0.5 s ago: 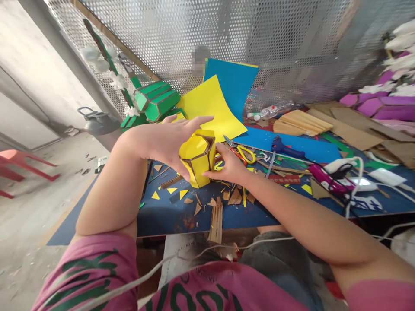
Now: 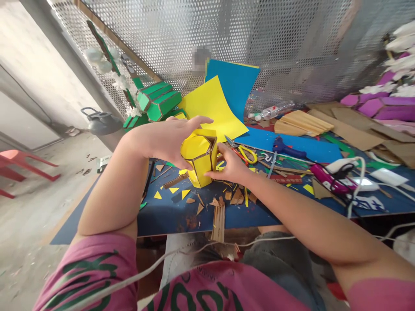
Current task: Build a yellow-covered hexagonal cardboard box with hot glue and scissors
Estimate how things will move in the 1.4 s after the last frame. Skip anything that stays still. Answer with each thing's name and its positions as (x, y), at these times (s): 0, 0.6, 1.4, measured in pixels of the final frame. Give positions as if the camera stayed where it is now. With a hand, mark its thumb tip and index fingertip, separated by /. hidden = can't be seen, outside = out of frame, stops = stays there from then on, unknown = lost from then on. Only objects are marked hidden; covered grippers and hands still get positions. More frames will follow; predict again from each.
scissors with yellow and orange handles: (243, 152) (238, 153) (266, 148)
right hand: (202, 176)/(208, 154) (239, 160)/(251, 156) (264, 156)/(266, 147)

